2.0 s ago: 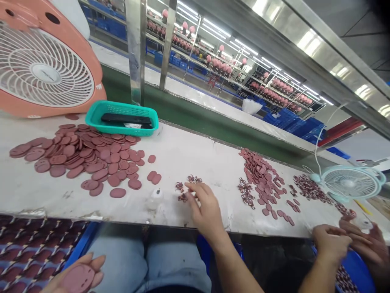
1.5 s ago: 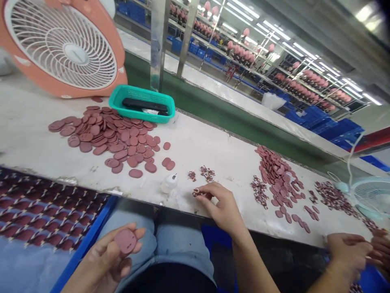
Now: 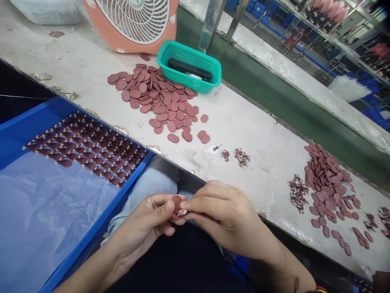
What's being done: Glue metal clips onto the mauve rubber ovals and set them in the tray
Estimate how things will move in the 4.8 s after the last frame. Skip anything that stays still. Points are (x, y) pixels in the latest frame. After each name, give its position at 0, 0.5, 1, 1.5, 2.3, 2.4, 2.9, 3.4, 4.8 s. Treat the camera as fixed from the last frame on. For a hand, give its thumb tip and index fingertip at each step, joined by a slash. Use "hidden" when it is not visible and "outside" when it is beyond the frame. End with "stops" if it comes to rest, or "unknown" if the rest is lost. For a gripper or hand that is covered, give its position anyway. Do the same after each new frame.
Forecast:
translucent glue bottle: (207, 155) (207, 155) (207, 155) (207, 155) (207, 155) (207, 155) (207, 155) (207, 155) (207, 180)
mauve rubber oval: (177, 206) (173, 212) (170, 208) (162, 206) (142, 176) (133, 177) (42, 183) (59, 166) (57, 162)
shiny metal clip: (181, 212) (179, 226) (176, 218) (169, 213) (151, 189) (140, 191) (67, 177) (70, 167) hidden
mauve rubber oval: (173, 138) (173, 138) (173, 138) (173, 138) (173, 138) (173, 138) (173, 138) (173, 138) (177, 198)
left hand: (179, 199)/(183, 204) (181, 209)/(184, 213) (178, 203)/(182, 211) (170, 200)/(176, 209) (152, 197)/(146, 194) (151, 196)/(144, 195) (79, 174)/(76, 178) (73, 166)/(66, 168) (178, 212)/(174, 188)
right hand: (187, 214)/(184, 218) (188, 223)/(179, 221) (181, 218)/(175, 221) (175, 217)/(167, 206) (161, 194)/(155, 187) (150, 195)/(145, 188) (153, 203)/(143, 198) (177, 192)/(167, 187) (181, 191)/(193, 179)

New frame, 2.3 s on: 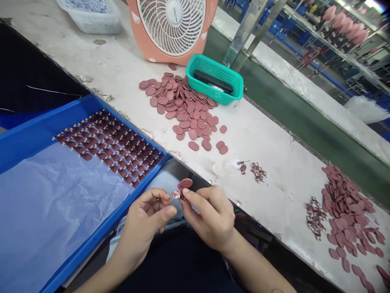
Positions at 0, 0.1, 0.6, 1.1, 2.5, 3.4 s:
translucent glue bottle: (225, 168) (225, 168) (225, 168) (225, 168) (232, 192) hidden
mauve rubber oval: (185, 184) (174, 183) (76, 175) (85, 159) (108, 160) (108, 160)
shiny metal clip: (177, 195) (166, 195) (92, 170) (92, 160) hidden hidden
mauve rubber oval: (194, 146) (194, 146) (194, 146) (194, 146) (201, 206) (185, 203)
left hand: (178, 202)/(169, 198) (176, 201)/(167, 198) (103, 169)/(99, 172) (94, 159)/(87, 161) (203, 221)/(198, 196) (181, 205)/(189, 191)
right hand: (186, 200)/(183, 193) (175, 200)/(172, 192) (175, 207)/(169, 202) (196, 199)/(189, 193) (209, 201)/(216, 189) unknown

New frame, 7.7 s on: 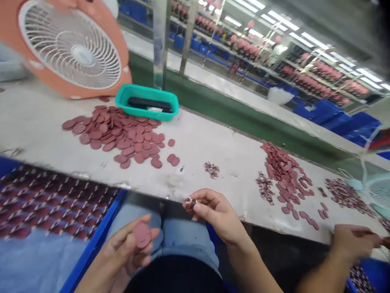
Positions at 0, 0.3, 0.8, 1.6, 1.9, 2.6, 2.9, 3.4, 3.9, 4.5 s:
mauve rubber oval: (142, 236) (144, 249) (144, 247) (137, 259) (136, 265) (140, 253) (141, 253) (141, 252) (139, 251) (141, 243)
shiny metal clip: (190, 204) (157, 233) (148, 241) (142, 268) (141, 280) (144, 262) (145, 260) (144, 256) (141, 257) (142, 245)
left hand: (141, 230)/(148, 219) (141, 245)/(154, 233) (139, 244)/(154, 233) (135, 258)/(149, 246) (134, 266)/(149, 252) (140, 250)/(150, 242) (142, 249)/(155, 242) (138, 253)/(153, 244) (135, 252)/(151, 239) (146, 240)/(146, 235)
right hand: (192, 204)/(186, 200) (161, 237)/(159, 228) (150, 247)/(149, 240) (148, 269)/(142, 269) (148, 277)/(138, 280) (149, 262)/(141, 262) (151, 263)/(145, 259) (151, 260)/(139, 248) (145, 261)/(138, 254) (144, 250)/(141, 248)

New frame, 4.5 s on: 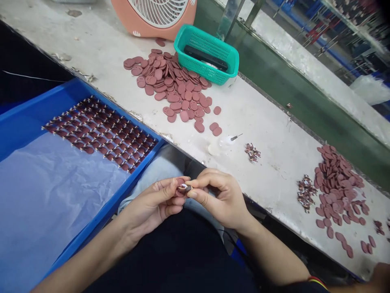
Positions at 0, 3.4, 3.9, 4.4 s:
shiny metal clip: (289, 106) (289, 106) (278, 69) (283, 122)
right hand: (188, 192)/(185, 190) (279, 142)/(275, 140) (260, 79)/(265, 77) (267, 129)/(269, 127)

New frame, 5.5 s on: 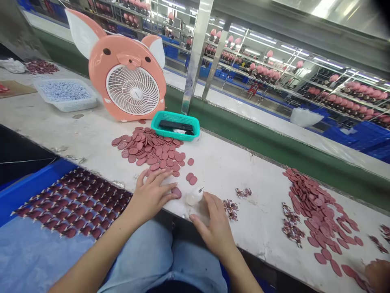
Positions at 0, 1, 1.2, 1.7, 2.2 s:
translucent glue bottle: (194, 199) (201, 199) (206, 198) (218, 208) (200, 222)
mauve rubber oval: (176, 193) (183, 197) (183, 197) (182, 237) (175, 243)
bunch of mauve rubber ovals: (163, 160) (169, 166) (172, 172) (168, 176) (168, 176)
left hand: (174, 194)/(177, 186) (178, 172)/(180, 160) (180, 186)/(181, 173) (173, 228)/(185, 230) (177, 254)/(176, 237)
right hand: (193, 214)/(201, 193) (197, 203)/(201, 194) (201, 202)/(204, 195) (202, 215)/(205, 216) (182, 232)/(187, 225)

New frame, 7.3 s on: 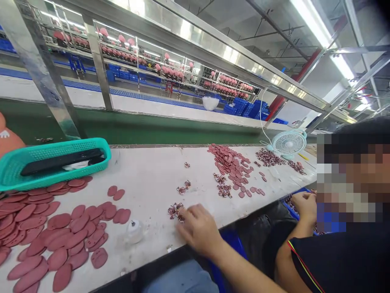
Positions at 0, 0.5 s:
shiny metal clip: (181, 217) (172, 243)
right hand: (177, 220)/(179, 206) (176, 248)/(180, 238)

